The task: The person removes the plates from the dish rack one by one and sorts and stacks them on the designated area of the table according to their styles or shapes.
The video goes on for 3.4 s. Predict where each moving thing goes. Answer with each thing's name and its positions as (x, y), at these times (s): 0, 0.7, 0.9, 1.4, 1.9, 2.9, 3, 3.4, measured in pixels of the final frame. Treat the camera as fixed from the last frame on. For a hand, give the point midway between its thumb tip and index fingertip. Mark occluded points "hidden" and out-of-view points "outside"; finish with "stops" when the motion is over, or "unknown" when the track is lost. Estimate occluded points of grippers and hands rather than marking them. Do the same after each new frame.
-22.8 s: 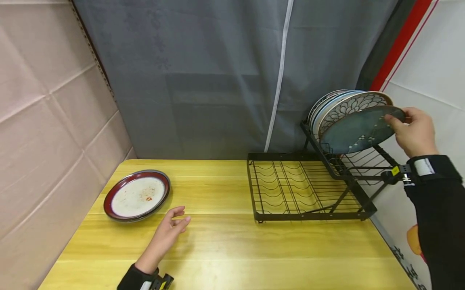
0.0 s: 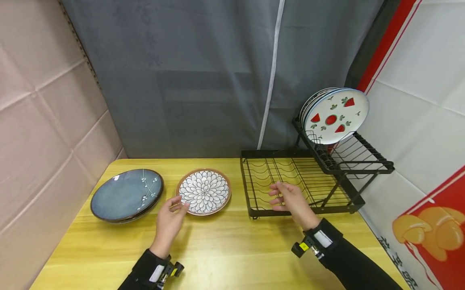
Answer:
left hand: (184, 202) (193, 205) (193, 207) (193, 210) stops
right hand: (276, 186) (279, 180) (283, 173) (309, 145) (339, 118) (369, 90) stops

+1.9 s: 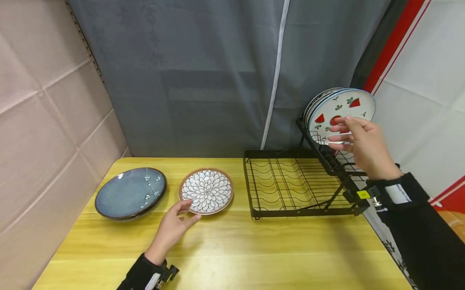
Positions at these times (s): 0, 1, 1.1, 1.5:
right hand: (343, 119) (376, 90) stops

